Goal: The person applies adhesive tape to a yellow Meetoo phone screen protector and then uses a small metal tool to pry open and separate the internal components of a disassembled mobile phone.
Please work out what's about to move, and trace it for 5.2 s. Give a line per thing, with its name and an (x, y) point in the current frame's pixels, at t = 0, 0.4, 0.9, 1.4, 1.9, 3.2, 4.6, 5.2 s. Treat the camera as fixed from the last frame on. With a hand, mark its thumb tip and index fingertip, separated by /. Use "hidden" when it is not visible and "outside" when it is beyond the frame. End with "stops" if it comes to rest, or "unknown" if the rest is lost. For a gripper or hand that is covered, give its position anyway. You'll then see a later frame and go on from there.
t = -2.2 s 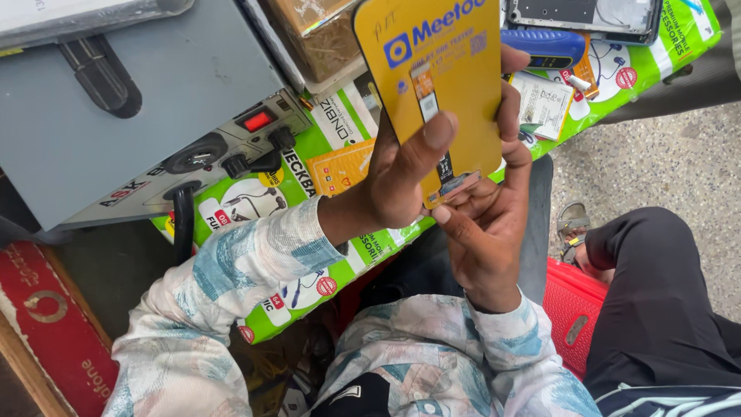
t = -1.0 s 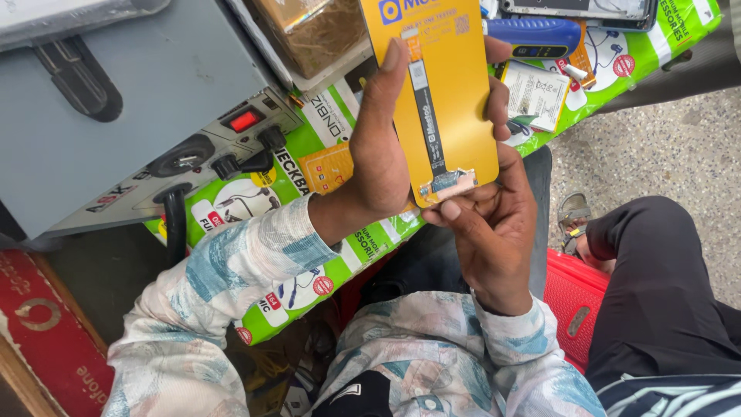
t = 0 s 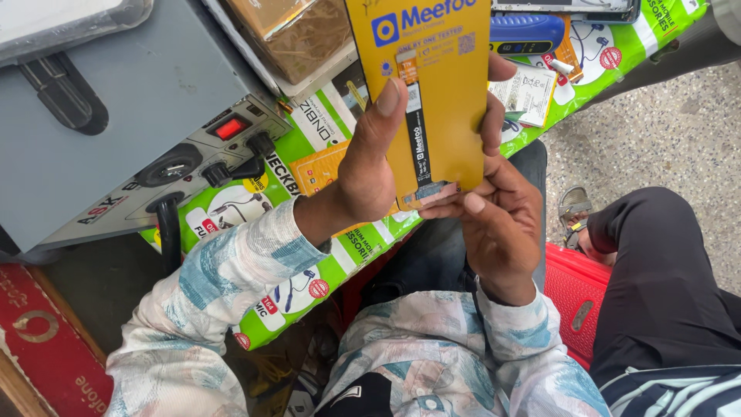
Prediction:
yellow-backed Meetoo phone screen: (425, 88) (425, 88) (479, 122) (603, 127) outside (473, 172) (452, 114) (470, 140)
left hand: (383, 94)/(494, 78) (393, 74)/(486, 86) (474, 137)/(508, 140) (463, 155)/(479, 87) (534, 36)/outside (502, 159)/(533, 89) (464, 87)/(494, 39) (489, 121)/(485, 48)
right hand: (474, 197)/(460, 151) (480, 178)/(464, 144) (542, 177)/(448, 144) (531, 196)/(572, 98) (709, 215)/(739, 117) (577, 132)/(591, 94) (593, 152)/(508, 109) (529, 149)/(474, 118)

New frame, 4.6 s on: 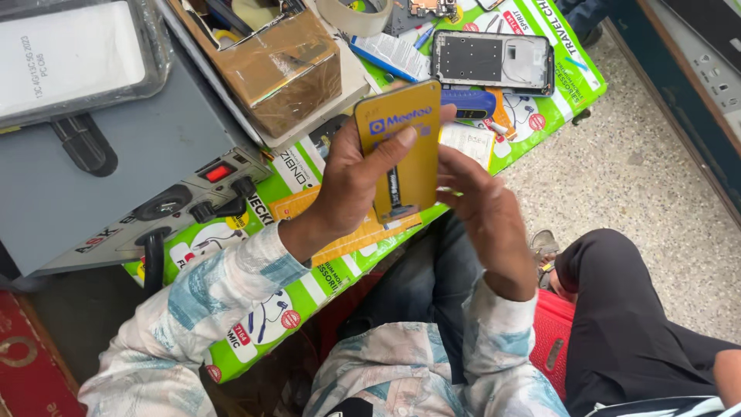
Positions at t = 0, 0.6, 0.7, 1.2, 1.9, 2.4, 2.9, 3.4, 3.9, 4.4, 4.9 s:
yellow-backed Meetoo phone screen: (401, 151) (424, 173) (436, 174) outside (734, 175) (663, 158) (608, 153) (575, 180) (510, 163) (557, 148) (488, 168)
black and silver phone mid-frame: (491, 61) (491, 61) (491, 61) (491, 61) (526, 26) (430, 184) (343, 206) (350, 218) (247, 272) (305, 164) (292, 154)
left hand: (406, 131)/(426, 97) (429, 154)/(422, 104) (437, 165)/(429, 101) (511, 60)/outside (512, 59)/(500, 15) (427, 215)/(422, 138) (330, 255)/(303, 170) (330, 259)/(265, 195) (221, 320)/(155, 200) (218, 125)/(237, 93) (251, 185)/(245, 97)
right hand: (510, 175)/(450, 148) (474, 180)/(431, 158) (488, 190)/(437, 156) outside/(739, 173) outside/(713, 159) (696, 205)/(635, 143) (649, 188)/(600, 131) (527, 220)/(549, 141) (485, 215)/(504, 135) (572, 197)/(511, 138) (471, 229)/(463, 150)

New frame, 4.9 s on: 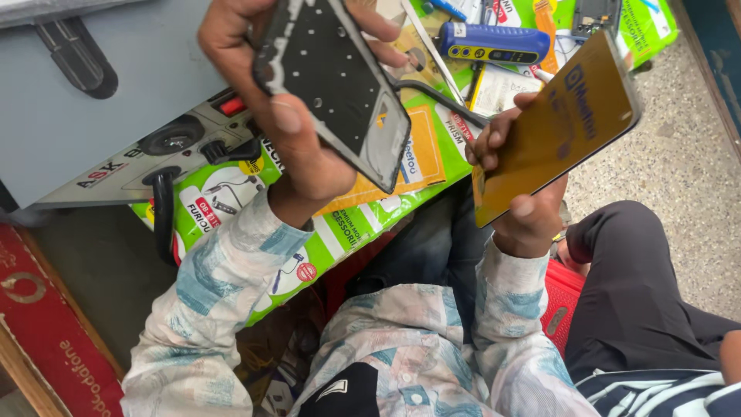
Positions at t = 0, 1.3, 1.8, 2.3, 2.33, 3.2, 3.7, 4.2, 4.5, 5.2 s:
yellow-backed Meetoo phone screen: (553, 130) (467, 129) (468, 141) (468, 143) (467, 143) (466, 143) (466, 110) (449, 110) (458, 114) (419, 132)
black and silver phone mid-frame: (336, 87) (445, 119) (451, 136) (451, 139) (451, 140) (453, 140) (457, 112) (445, 115) (454, 119) (419, 132)
left hand: (282, 123)/outside (454, 207)/(462, 57) (462, 222)/(476, 75) (454, 230)/(465, 79) (453, 230)/(466, 78) (457, 224)/(470, 76) (438, 143)/(431, 10) (366, 70)/(405, 9) (384, 69)/(425, 9) (334, 86)/(356, 27)
right hand: (523, 200)/(521, 104) (449, 201)/(491, 100) (453, 212)/(493, 110) (451, 217)/(484, 140) (450, 217)/(483, 140) (450, 217)/(473, 149) (550, 217)/(555, 113) (495, 216)/(546, 180) (506, 179)/(524, 182) (530, 185)/(549, 140)

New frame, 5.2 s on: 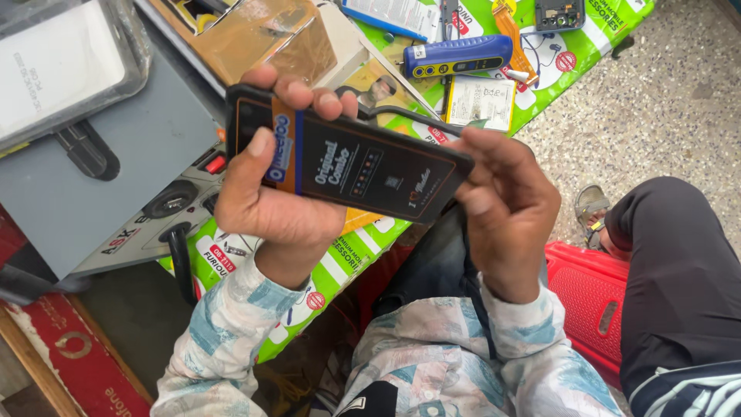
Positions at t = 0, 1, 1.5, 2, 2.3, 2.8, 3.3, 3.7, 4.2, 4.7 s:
yellow-backed Meetoo phone screen: (347, 160) (355, 166) (382, 165) (383, 169) (379, 169) (382, 158) (409, 141) (406, 143) (421, 173) hidden
black and silver phone mid-frame: (347, 160) (358, 158) (382, 158) (380, 165) (376, 166) (380, 155) (406, 139) (403, 140) (420, 170) (426, 174)
left hand: (258, 138)/(272, 85) (278, 162)/(281, 127) (349, 161)/(352, 137) (381, 137)/(380, 113) (376, 130)/(376, 110) (382, 138)/(367, 91) (360, 136)/(358, 80) (357, 130)/(367, 82) (373, 152)/(394, 115) (337, 170)/(350, 105)
right hand: (466, 188)/(482, 142) (454, 190)/(477, 166) (440, 178)/(454, 156) (421, 185)/(423, 166) (422, 190)/(422, 172) (429, 182)/(431, 161) (440, 168)/(437, 147) (448, 176)/(442, 162) (486, 223)/(409, 153) (454, 247)/(428, 149)

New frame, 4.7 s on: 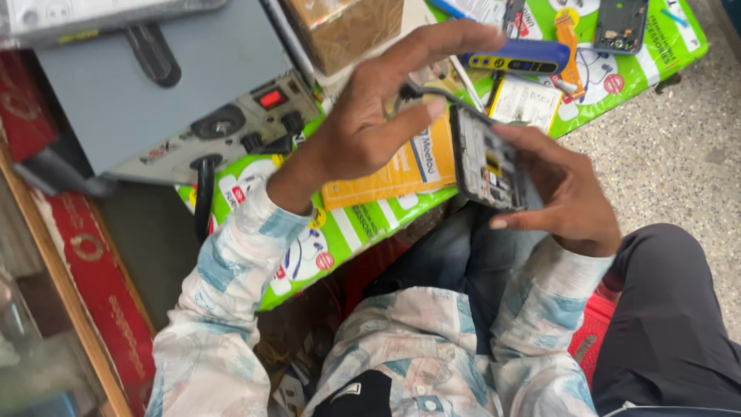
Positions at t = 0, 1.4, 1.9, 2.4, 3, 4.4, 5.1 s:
black and silver phone mid-frame: (489, 160) (384, 169) (387, 175) (382, 170) (372, 175) (381, 177) (382, 177)
phone motherboard with copper shield: hidden hidden hidden hidden (319, 177) (337, 197) (337, 197)
left hand: (443, 118)/(480, 57) (354, 228)/(327, 152) (358, 231)/(332, 156) (363, 214)/(326, 152) (323, 184)/(312, 154) (335, 194)/(338, 185) (335, 193)/(333, 179)

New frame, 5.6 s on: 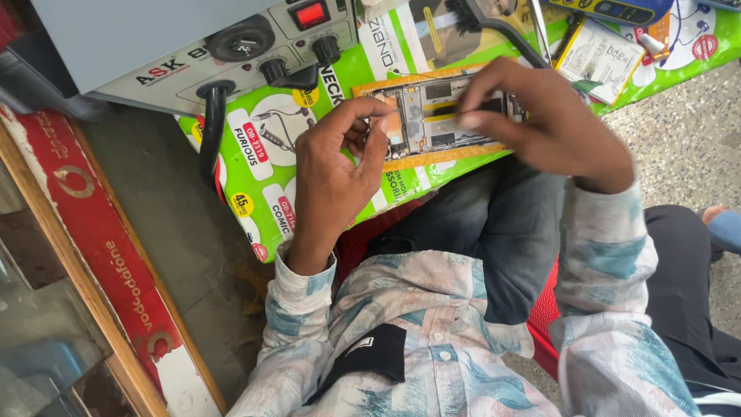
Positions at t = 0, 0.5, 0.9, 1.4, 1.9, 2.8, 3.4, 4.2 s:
left hand: (385, 123)/(385, 107) (396, 119)/(384, 79) (398, 120)/(381, 84) (385, 158)/(351, 81) (388, 164)/(369, 81) (389, 165)/(383, 105) (384, 163)/(395, 106) (389, 166)/(393, 119)
right hand: (461, 128)/(465, 112) (438, 142)/(431, 109) (411, 160)/(405, 104) (415, 156)/(407, 108) (414, 160)/(396, 115) (420, 164)/(408, 124) (437, 168)/(416, 148) (430, 110)/(436, 96)

